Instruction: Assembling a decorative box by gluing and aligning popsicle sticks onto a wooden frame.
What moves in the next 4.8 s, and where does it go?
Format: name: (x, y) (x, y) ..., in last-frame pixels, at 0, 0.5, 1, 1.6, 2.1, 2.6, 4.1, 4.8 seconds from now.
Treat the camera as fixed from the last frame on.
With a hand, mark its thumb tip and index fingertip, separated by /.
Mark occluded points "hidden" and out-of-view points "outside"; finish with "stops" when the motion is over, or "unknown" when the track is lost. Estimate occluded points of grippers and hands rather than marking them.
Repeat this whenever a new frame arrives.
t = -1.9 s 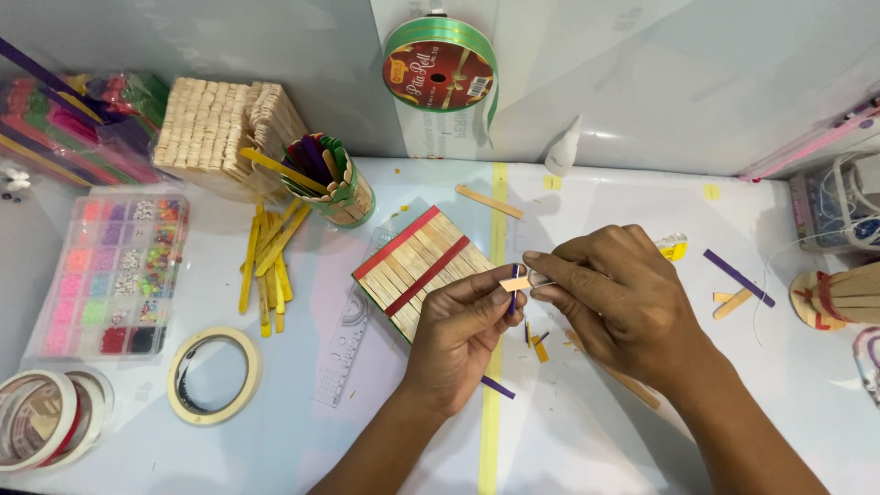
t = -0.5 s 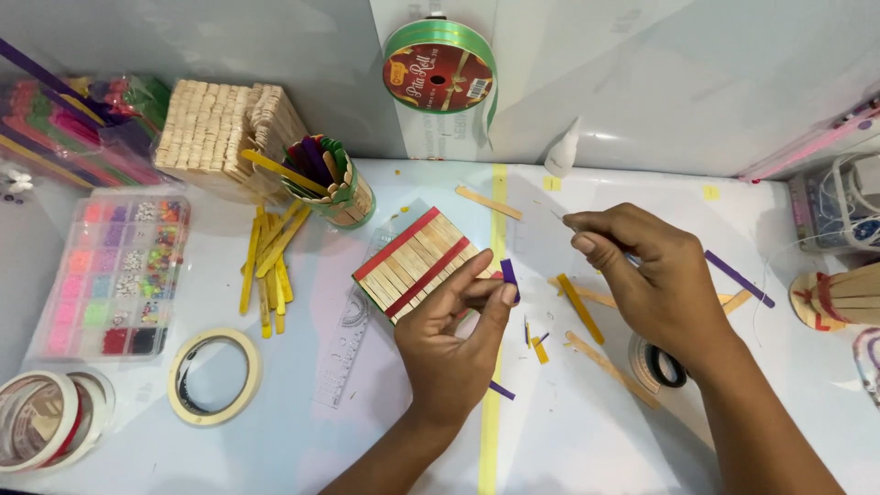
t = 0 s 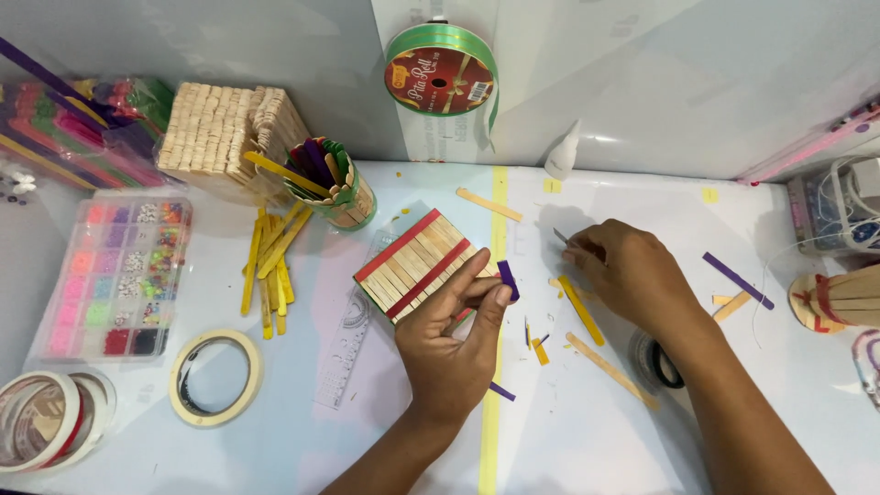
short purple popsicle stick piece: (509, 281) (503, 278) (553, 244) (562, 246) (533, 270) (522, 280) (528, 303) (530, 300)
popsicle stick box with red and green trim: (428, 279) (428, 279) (435, 281) (460, 285) (473, 295) (480, 301) (487, 330) (488, 330)
left hand: (505, 292)/(486, 255) (503, 285)/(490, 259) (504, 302)/(436, 200) (485, 301)/(419, 195) (489, 309)/(446, 202) (483, 295)/(461, 213) (486, 292)/(505, 241) (489, 294)/(499, 241)
right hand: (573, 250)/(573, 255) (518, 301)/(514, 292) (575, 256)/(575, 249) (586, 258)/(588, 248) (556, 287)/(558, 269) (547, 297)/(545, 280) (547, 320)/(529, 294) (555, 320)/(530, 289)

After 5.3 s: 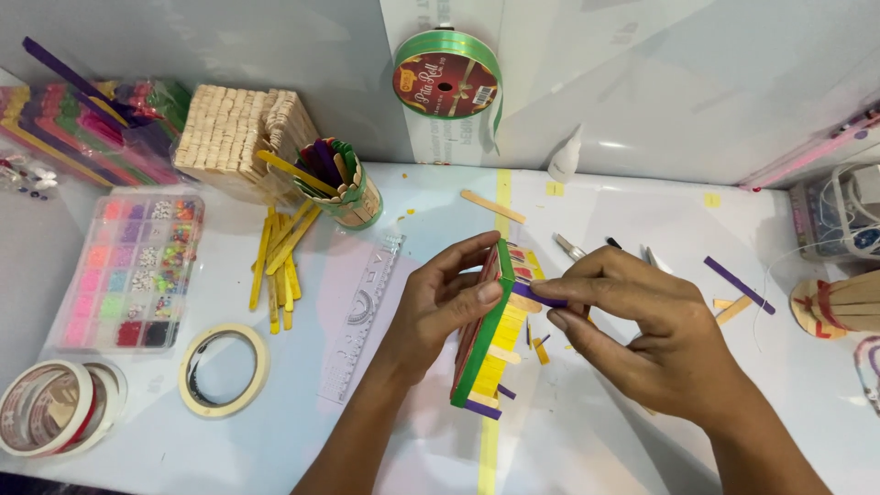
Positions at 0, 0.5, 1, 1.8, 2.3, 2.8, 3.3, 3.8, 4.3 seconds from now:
short purple popsicle stick piece: (533, 294) (534, 297) (532, 293) (537, 300) (542, 304) (565, 279) (557, 290) (522, 305) (489, 277)
popsicle stick box with red and green trim: (492, 325) (490, 328) (491, 325) (498, 317) (501, 318) (460, 299) (439, 306) (431, 303) (431, 303)
left hand: (493, 290)/(500, 238) (495, 290)/(507, 243) (494, 289)/(502, 240) (500, 302)/(497, 229) (505, 304)/(497, 230) (502, 300)/(446, 219) (511, 297)/(488, 248) (521, 306)/(520, 295) (487, 278)/(481, 269)
right hand: (555, 315)/(534, 284) (554, 318)/(532, 289) (557, 315)/(533, 284) (561, 323)/(535, 290) (563, 323)/(540, 297) (595, 284)/(569, 260) (573, 276)/(561, 270) (549, 283)/(538, 276) (593, 280)/(601, 261)

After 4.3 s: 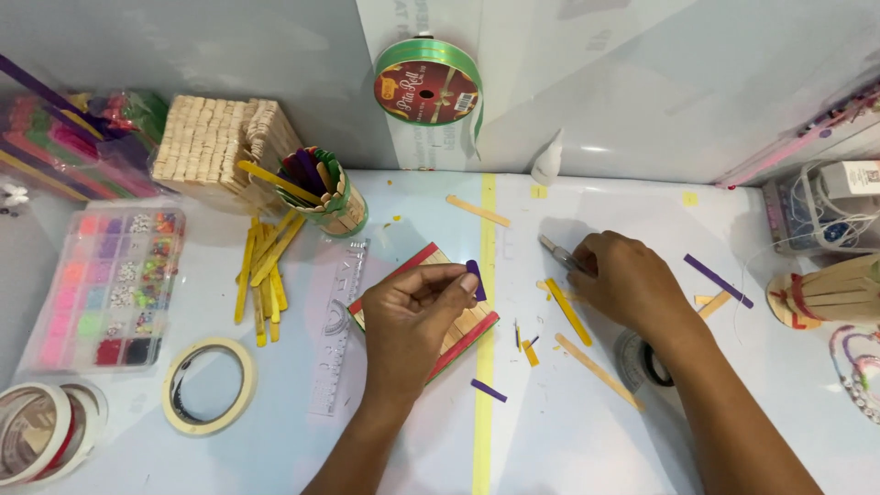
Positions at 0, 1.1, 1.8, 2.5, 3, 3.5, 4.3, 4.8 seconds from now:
short purple popsicle stick piece: (476, 281) (480, 288) (486, 298) (491, 305) (492, 308) stops
clear and yellow craft knife: (571, 263) (533, 297) (540, 294) (546, 296) (546, 296) (550, 294) (569, 274) (545, 295)
left hand: (473, 282)/(468, 273) (476, 291)/(482, 278) (484, 297)/(489, 289) (489, 304)/(495, 298) (488, 307)/(497, 301) (489, 311)/(497, 302) (489, 310)/(495, 313) (482, 301)/(493, 299)
right hand: (578, 280)/(585, 261) (527, 315)/(522, 290) (528, 307)/(527, 287) (533, 308)/(532, 285) (534, 306)/(533, 284) (537, 306)/(537, 287) (557, 293)/(557, 270) (528, 314)/(514, 292)

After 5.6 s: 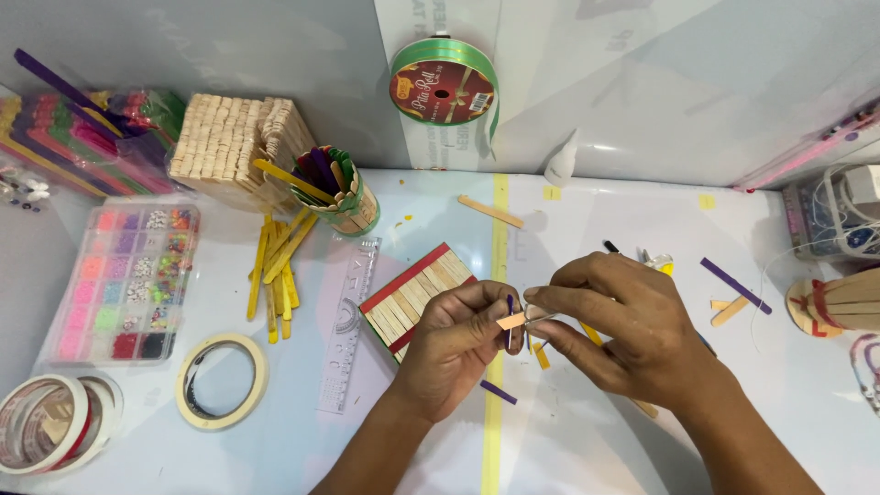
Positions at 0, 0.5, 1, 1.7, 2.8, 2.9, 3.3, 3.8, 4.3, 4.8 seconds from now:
short purple popsicle stick piece: (510, 320) (512, 322) (521, 335) (517, 309) (508, 309) (508, 309) (510, 312) (517, 320) stops
clear and yellow craft knife: (584, 293) (586, 292) (609, 275) (602, 276) (578, 292) (578, 292) (580, 292) (595, 279) (588, 292) (590, 292)
left hand: (506, 306)/(516, 312) (509, 307)/(518, 315) (517, 320)/(530, 328) (510, 304)/(516, 301) (502, 298)/(513, 300) (502, 299)/(514, 299) (503, 300)/(516, 303) (512, 309)/(521, 307) (511, 306)/(519, 306) (512, 309)/(521, 314)
right hand: (533, 320)/(537, 297) (534, 321)/(538, 294) (560, 294)/(558, 278) (564, 294)/(550, 274) (535, 320)/(530, 297) (535, 320)/(531, 298) (536, 320)/(532, 298) (552, 302)/(545, 284) (539, 325)/(536, 300) (545, 324)/(539, 298)

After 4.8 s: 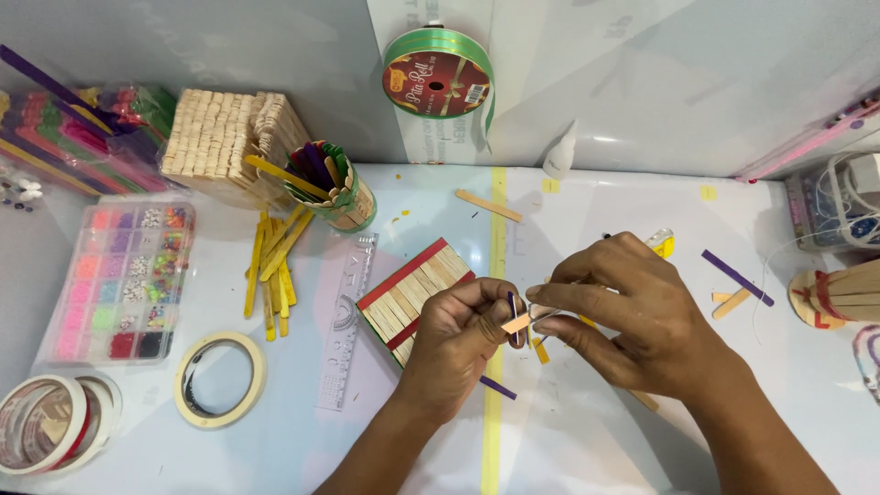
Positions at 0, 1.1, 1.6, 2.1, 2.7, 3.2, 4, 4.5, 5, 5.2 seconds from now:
short purple popsicle stick piece: (514, 316) (516, 321) (520, 324) (524, 327) (528, 316) (507, 294) (511, 307) (512, 311) stops
clear and yellow craft knife: (588, 287) (594, 284) (601, 277) (599, 281) (616, 268) (605, 262) (582, 293) (582, 292) (587, 285) (587, 283)
left hand: (510, 304)/(519, 309) (512, 308)/(522, 310) (515, 310)/(523, 314) (519, 314)/(530, 316) (523, 309)/(529, 307) (499, 292)/(501, 287) (507, 300)/(513, 299) (505, 298)/(517, 303) stops
right hand: (542, 320)/(536, 294) (545, 319)/(538, 293) (554, 309)/(548, 283) (553, 314)/(545, 288) (587, 281)/(575, 257) (575, 277)/(558, 256) (540, 325)/(533, 302) (540, 322)/(530, 302) (542, 316)/(537, 292) (544, 315)/(537, 290)

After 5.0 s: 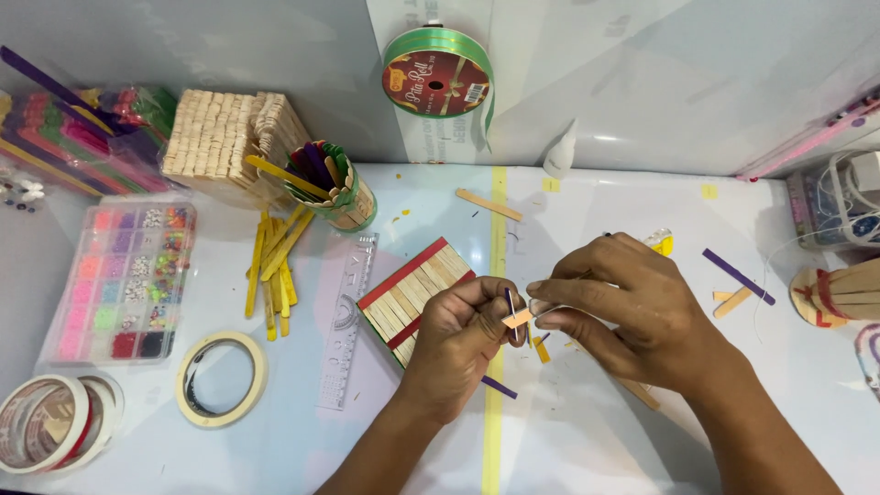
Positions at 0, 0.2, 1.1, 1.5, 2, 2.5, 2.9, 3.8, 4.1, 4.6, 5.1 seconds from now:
short purple popsicle stick piece: (513, 313) (513, 313) (518, 321) (521, 324) (525, 306) (500, 281) (504, 284) (515, 279) (515, 278) (496, 280) (505, 285)
clear and yellow craft knife: (587, 283) (587, 282) (598, 277) (592, 281) (614, 261) (577, 286) (574, 292) (588, 281) (590, 280) (566, 293) (574, 289)
left hand: (510, 302)/(518, 304) (509, 300)/(520, 303) (513, 307)/(524, 307) (518, 310)/(527, 317) (518, 303)/(524, 296) (491, 282)/(490, 277) (494, 285)/(494, 278) (495, 289)/(494, 282) (491, 284)/(495, 281) (489, 281)/(494, 275) (498, 285)/(505, 271)
right hand: (542, 314)/(537, 291) (544, 313)/(536, 288) (550, 307)/(543, 282) (545, 312)/(541, 288) (586, 271)/(574, 253) (549, 273)/(529, 276) (521, 298)/(522, 305) (542, 281)/(540, 286) (541, 280)/(540, 288) (518, 294)/(519, 302) (560, 262)/(521, 291)

